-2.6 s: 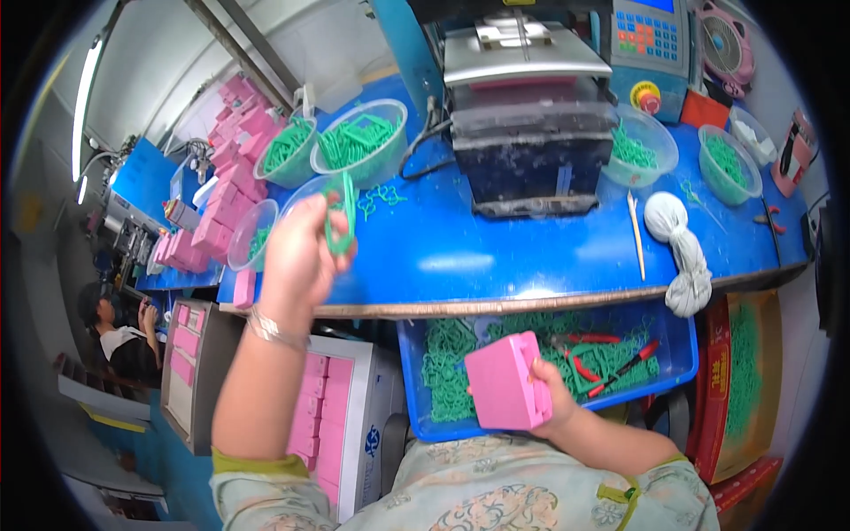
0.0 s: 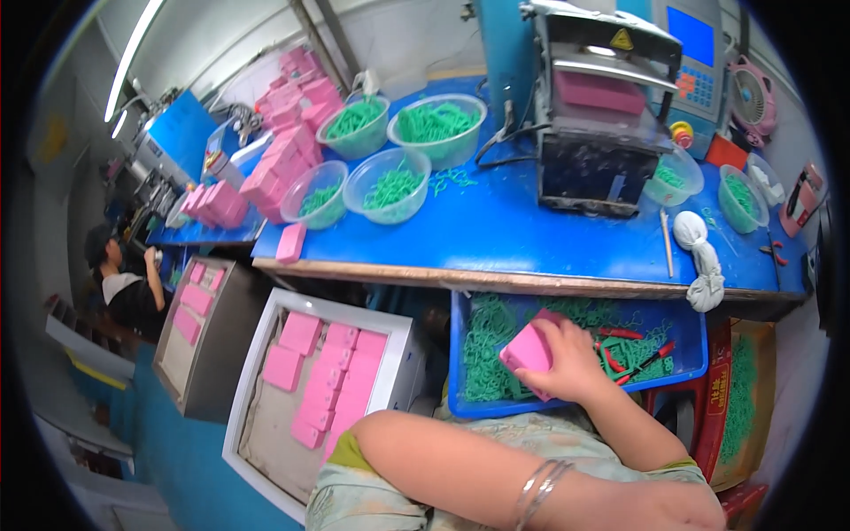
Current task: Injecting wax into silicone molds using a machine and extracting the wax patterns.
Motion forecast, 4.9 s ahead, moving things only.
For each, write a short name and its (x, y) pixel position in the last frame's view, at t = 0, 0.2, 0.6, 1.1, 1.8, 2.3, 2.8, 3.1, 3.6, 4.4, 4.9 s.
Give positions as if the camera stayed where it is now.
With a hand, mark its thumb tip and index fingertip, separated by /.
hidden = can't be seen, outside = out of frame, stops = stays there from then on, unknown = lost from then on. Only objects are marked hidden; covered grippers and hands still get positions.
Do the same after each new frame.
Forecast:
large pink silicone mold: (533, 349) (527, 355) (528, 351) (535, 348) (516, 386) (525, 382) (527, 387) (528, 399) (547, 390) (532, 375) (528, 388)
right hand: (521, 375)/(540, 322) (516, 378)/(536, 328) (516, 376)/(536, 325) (529, 368)/(544, 319) (551, 389)/(537, 358) (549, 382)/(553, 348) (563, 363)/(542, 353) (567, 341)/(529, 349) (549, 332)/(513, 355) (542, 388)/(545, 356) (553, 343)/(512, 346)

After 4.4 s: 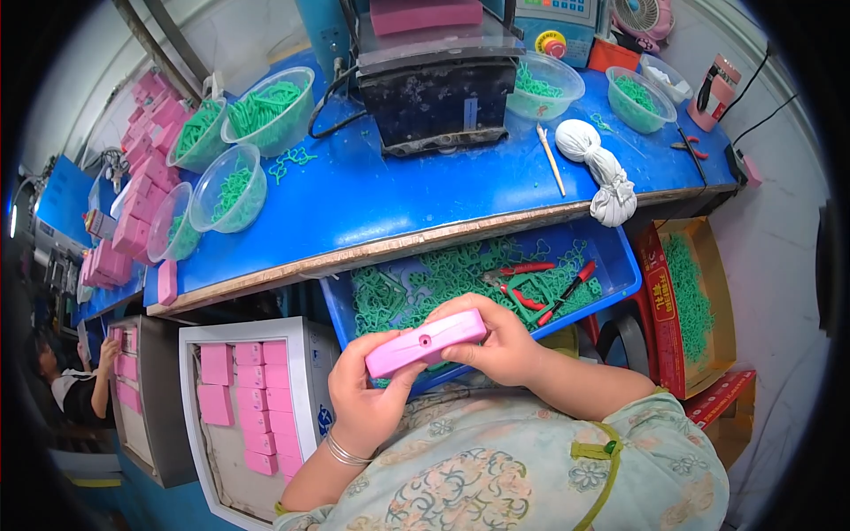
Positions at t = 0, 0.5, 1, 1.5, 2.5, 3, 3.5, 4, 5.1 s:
large pink silicone mold: (426, 345) (432, 358) (449, 362) (421, 319) (254, 310) (335, 321) (424, 329) (434, 351) (428, 10)
large pink silicone mold: (425, 16) (425, 16) (425, 16) (425, 16) (452, 168) (365, 183) (346, 201) (346, 201) (356, 193)
clear plastic plate: (438, 48) (438, 48) (438, 48) (438, 48) (459, 257) (432, 313) (437, 266) (436, 309) (439, 46)
left hand: (421, 367)/(394, 338) (466, 434)/(395, 305) (476, 428)/(405, 308) (431, 371)/(376, 315) (342, 363)/(242, 265) (378, 237)/(344, 147) (445, 378)/(458, 337) (442, 390)/(454, 376) (367, 235)/(341, 175)
right hand: (442, 357)/(433, 320) (447, 300)/(403, 315) (441, 307)/(404, 339) (458, 325)/(437, 278) (539, 263)/(468, 246) (492, 366)/(443, 323) (485, 388)/(449, 367) (483, 397)/(462, 391) (500, 35)/(474, 65)

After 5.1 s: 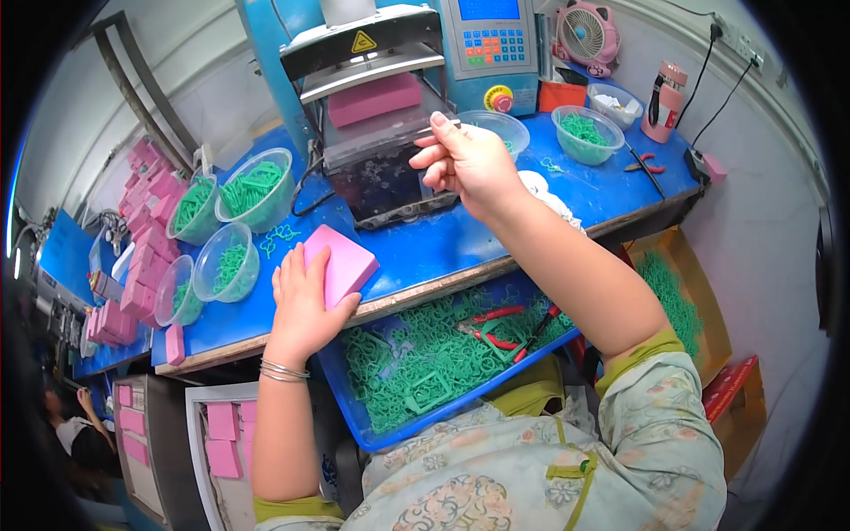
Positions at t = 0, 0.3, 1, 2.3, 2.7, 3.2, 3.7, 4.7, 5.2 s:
large pink silicone mold: (336, 265) (336, 281) (344, 274) hidden hidden (347, 269) (303, 394) (231, 481) (228, 476)
thin metal pin: hidden hidden hidden hidden (415, 216) (402, 219) (411, 257) stops
left hand: (349, 301)/(322, 250) (339, 336)/(335, 273) (378, 305)/(339, 236) unknown
right hand: (437, 114)/(421, 143) (431, 109)/(420, 145) (418, 107)/(423, 140) (427, 214)/(431, 203) (428, 214)/(432, 209) (424, 211)/(417, 197) (422, 226)/(426, 221) (445, 208)/(454, 214) outside

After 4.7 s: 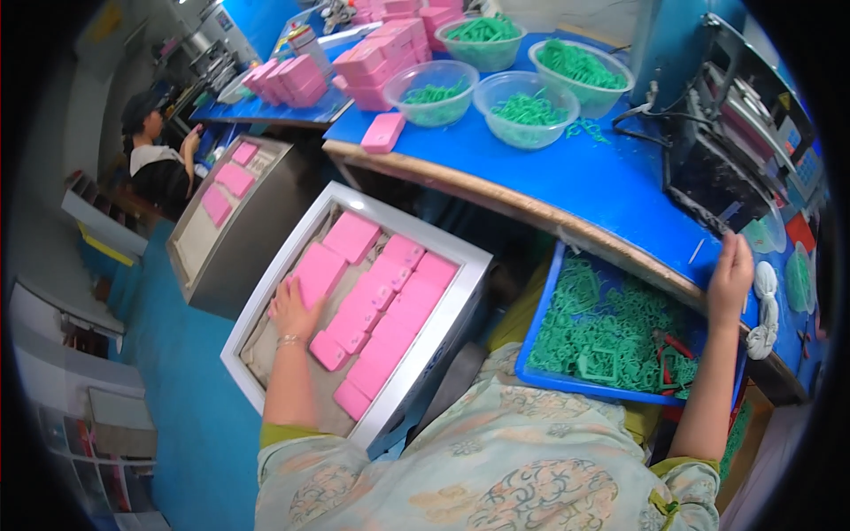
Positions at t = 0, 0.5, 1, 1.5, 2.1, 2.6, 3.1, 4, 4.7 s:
right hand: (725, 236)/(721, 245) outside outside/(300, 528) outside/(343, 515) outside/(366, 526) outside/(385, 530) outside/(404, 530) outside (764, 171)/(736, 162)

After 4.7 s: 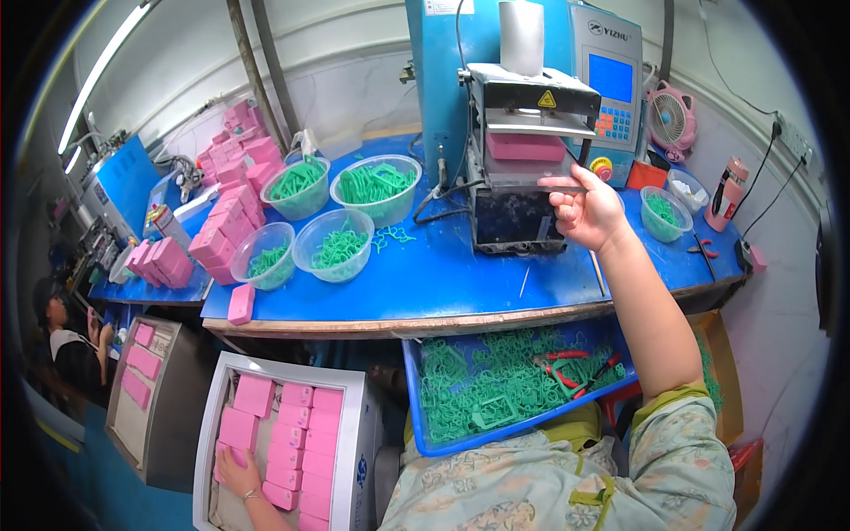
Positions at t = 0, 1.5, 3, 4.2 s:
large pink silicone mold: (526, 147) (229, 491) (232, 502) (232, 502)
clear plastic plate: (531, 174) (479, 301) stops
left hand: (246, 452)/(225, 448) (254, 506)/(204, 480) (306, 418)/(266, 399) (349, 403)/(329, 399)
right hand: (574, 167)/(541, 181) (525, 332)/(500, 337) (467, 408)/(461, 409) (459, 421)/(452, 414)

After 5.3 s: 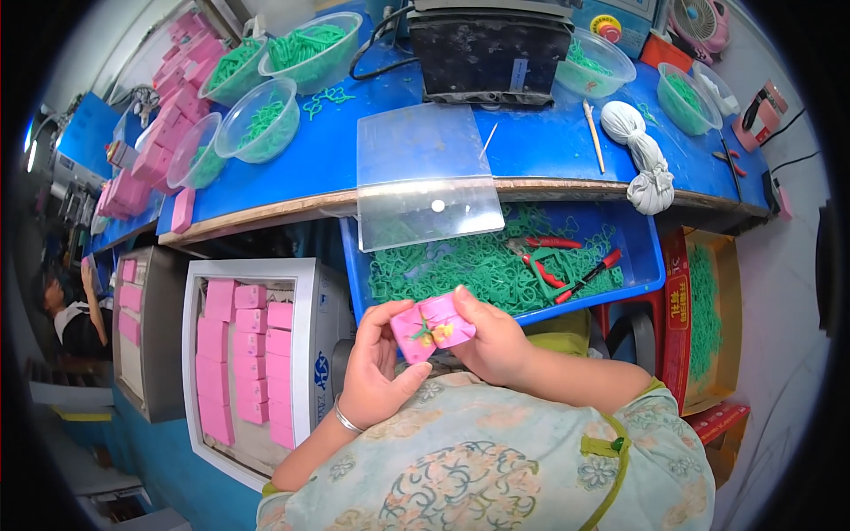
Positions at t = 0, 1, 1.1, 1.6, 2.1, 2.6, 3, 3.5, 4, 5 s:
small pink silicone mold: (432, 327) (405, 374) (402, 372) (391, 368) (409, 360) (412, 363) (411, 357) (390, 359) (393, 412) (406, 414)
small green wax pattern: (424, 332) hidden hidden (389, 352) (395, 348) (395, 349) (395, 349) (417, 324) (419, 328) (416, 347)
left hand: (415, 353)/(405, 305) (361, 318)/(404, 318) (356, 317)/(401, 320) (354, 311)/(409, 328) (361, 310)/(402, 306) (402, 341)/(410, 305) (341, 323)/(399, 289) (326, 330)/(391, 313) (399, 353)/(409, 342) (407, 357)/(407, 345)
right hand: (453, 295)/(420, 309) (401, 393)/(389, 353) (401, 396)/(389, 351) (420, 351)/(423, 338) (406, 348)/(405, 332) (407, 354)/(404, 332) (410, 353)/(414, 339) (434, 318)/(431, 315) (440, 327)/(438, 318) (432, 356)/(434, 342)

